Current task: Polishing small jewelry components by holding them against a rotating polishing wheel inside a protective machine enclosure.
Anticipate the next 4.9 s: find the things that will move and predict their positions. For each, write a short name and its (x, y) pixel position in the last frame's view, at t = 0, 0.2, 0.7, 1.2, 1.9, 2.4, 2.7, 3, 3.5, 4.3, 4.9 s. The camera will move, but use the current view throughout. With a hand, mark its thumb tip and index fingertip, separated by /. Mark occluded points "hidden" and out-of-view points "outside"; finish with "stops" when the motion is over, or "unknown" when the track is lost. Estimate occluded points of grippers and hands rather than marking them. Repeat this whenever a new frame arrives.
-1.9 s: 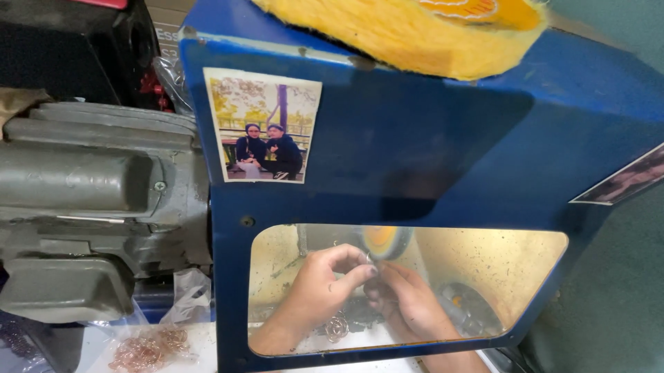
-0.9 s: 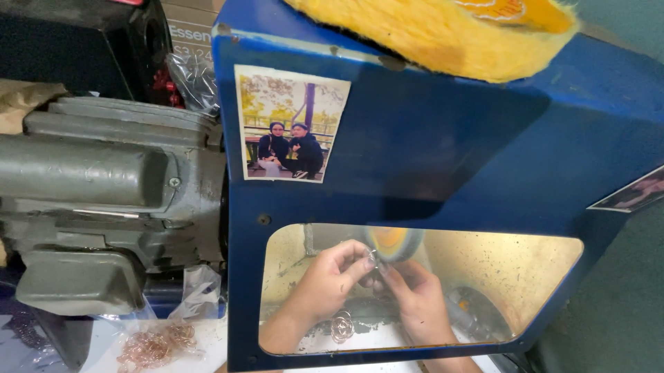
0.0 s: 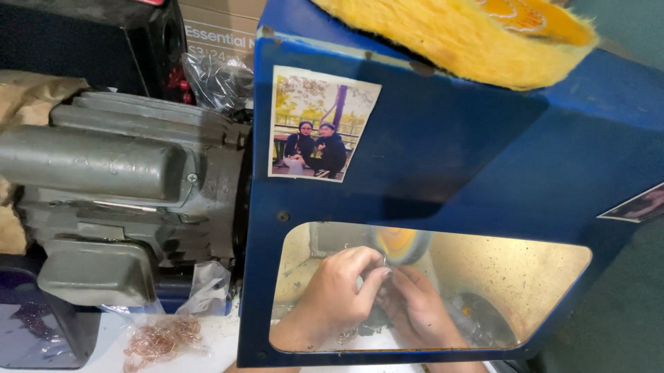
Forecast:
small metal rings: (385, 263) (385, 262) (387, 265) (388, 265) (401, 282) (387, 263) (389, 263) (387, 260) (402, 279) (400, 285) (390, 264)
left hand: (386, 269)/(379, 278) (385, 272)/(380, 275) (384, 271)/(380, 274) (388, 273)/(380, 280) (403, 294)/(391, 294) (387, 270)/(386, 272) (388, 269)/(386, 273) (389, 268)/(386, 278) (403, 291)/(399, 287) (405, 298)/(396, 289) (388, 269)/(389, 275)
right hand: (386, 268)/(373, 274) (387, 270)/(377, 278) (386, 269)/(378, 281) (390, 272)/(383, 278) (398, 282)/(386, 292) (391, 269)/(381, 278) (393, 267)/(382, 276) (393, 269)/(381, 277) (399, 281)/(370, 289) (396, 287)/(380, 294) (392, 272)/(378, 280)

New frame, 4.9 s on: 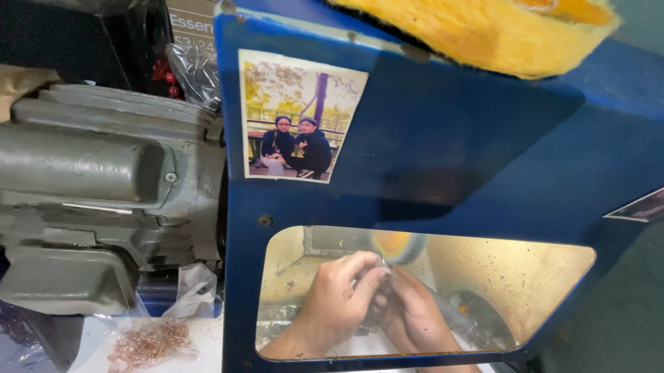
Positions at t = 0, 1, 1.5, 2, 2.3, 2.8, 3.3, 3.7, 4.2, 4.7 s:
small metal rings: (385, 263) (395, 285) (391, 281) (385, 268) (382, 261) (382, 278) (375, 258) (382, 270) (378, 260) (378, 262)
left hand: (383, 270)/(384, 275) (394, 299)/(389, 290) (394, 293)/(388, 286) (384, 278)/(384, 280) (381, 267)/(383, 277) (381, 281)/(377, 285) (378, 262)/(378, 273) (378, 276)/(376, 280) (384, 267)/(385, 270) (385, 270)/(378, 276)
right hand: (388, 271)/(373, 279) (391, 287)/(382, 297) (389, 281)/(363, 289) (385, 276)/(365, 279) (386, 269)/(376, 282) (389, 285)/(386, 279) (385, 265)/(371, 265) (389, 279)/(383, 275) (389, 268)/(377, 267) (390, 269)/(381, 271)

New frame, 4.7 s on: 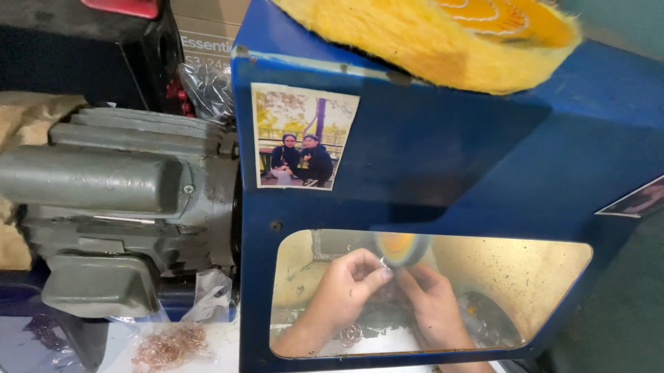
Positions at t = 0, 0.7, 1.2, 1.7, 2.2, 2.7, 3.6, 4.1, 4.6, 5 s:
small metal rings: (385, 264) (382, 261) (381, 266) (382, 269) (385, 273) (383, 260) (390, 268) (398, 272) (398, 271) (395, 284)
left hand: (391, 271)/(385, 277) (388, 268)/(387, 270) (386, 269)/(384, 273) (383, 273)/(380, 281) (385, 277)/(382, 281) (387, 268)/(388, 276) (397, 272)/(394, 280) (402, 273)/(397, 282) (400, 274)/(395, 283) (399, 295)/(390, 296)
right hand: (397, 270)/(388, 273) (392, 270)/(380, 267) (391, 275)/(380, 267) (389, 277)/(380, 273) (391, 284)/(387, 277) (392, 269)/(384, 265) (403, 270)/(394, 267) (407, 264)/(399, 260) (406, 267)/(394, 268) (402, 288)/(392, 285)

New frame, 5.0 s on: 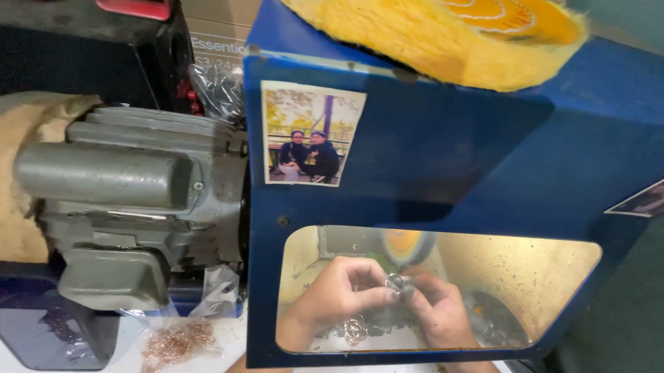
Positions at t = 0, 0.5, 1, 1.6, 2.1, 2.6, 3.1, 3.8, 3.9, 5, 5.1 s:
small metal rings: (397, 284) (392, 277) (389, 273) (388, 261) (391, 261) (396, 271) (393, 263) (409, 290) (409, 290) (397, 269) (395, 272)
left hand: (401, 295)/(391, 296) (389, 284)/(389, 273) (387, 275)/(387, 272) (392, 264)/(392, 269) (394, 266)/(395, 269) (397, 273)/(395, 284) (393, 265)/(395, 276) (406, 295)/(403, 298) (408, 295)/(403, 298) (398, 265)/(401, 282) (394, 264)/(401, 278)
right hand: (404, 288)/(395, 285) (394, 281)/(391, 273) (397, 275)/(395, 268) (398, 267)/(386, 263) (399, 266)/(387, 268) (401, 274)/(389, 277) (399, 272)/(387, 280) (411, 293)/(402, 296) (411, 293)/(400, 297) (409, 282)/(401, 282) (407, 276)/(401, 284)

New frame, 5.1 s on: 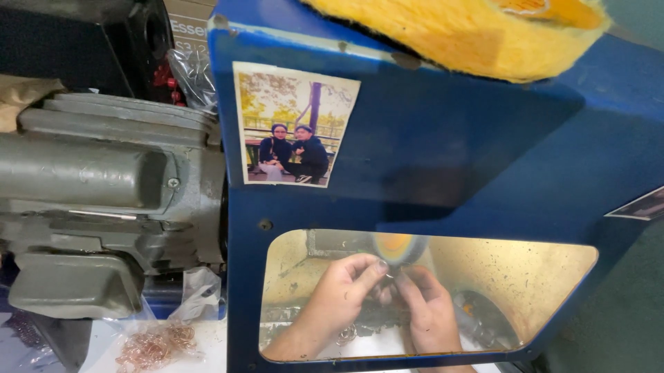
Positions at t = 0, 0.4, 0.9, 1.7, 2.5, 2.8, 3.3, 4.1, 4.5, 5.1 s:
small metal rings: (386, 273) (393, 270) (401, 278) (402, 294) (360, 287) (357, 286) (358, 285) (355, 284) (371, 276) (379, 262)
green polishing compound bar: (363, 255) (363, 255) (363, 255) (363, 255) (372, 275) (374, 281) (380, 275) (387, 278) (376, 276) (376, 276)
left hand: (385, 264)/(393, 279) (390, 264)/(397, 278) (394, 274)/(398, 285) (398, 290)/(396, 304) (364, 277)/(359, 293) (362, 276)/(354, 292) (363, 276)/(359, 292) (362, 273)/(360, 288) (371, 267)/(362, 283) (377, 256)/(385, 269)
right hand: (398, 275)/(392, 283) (400, 273)/(393, 280) (406, 287)/(398, 296) (406, 300)/(405, 311) (379, 286)/(379, 254) (384, 298)/(366, 260) (381, 279)/(382, 254) (383, 281)/(391, 251) (381, 286)/(369, 276) (390, 271)/(380, 274)

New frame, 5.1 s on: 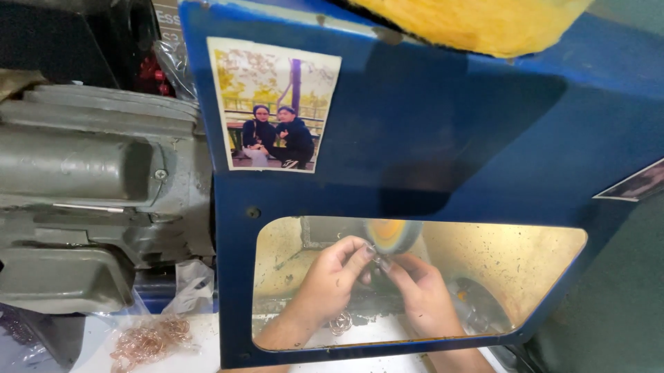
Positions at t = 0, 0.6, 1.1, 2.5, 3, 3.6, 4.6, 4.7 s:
small metal rings: (373, 254) (372, 252) (375, 253) (386, 280) (388, 284) (392, 283) (380, 258) (378, 254)
left hand: (371, 249)/(379, 261) (371, 246)/(376, 260) (376, 249)/(379, 264) (383, 279)/(388, 270) (386, 288)/(379, 277) (380, 295)/(366, 276) (384, 265)/(380, 270) (383, 260)/(382, 267)
right hand: (384, 263)/(374, 266) (381, 260)/(372, 262) (385, 265)/(375, 266) (390, 287)/(382, 291) (390, 288)/(387, 297) (394, 293)/(395, 299) (391, 262)/(379, 270) (391, 259)/(378, 261)

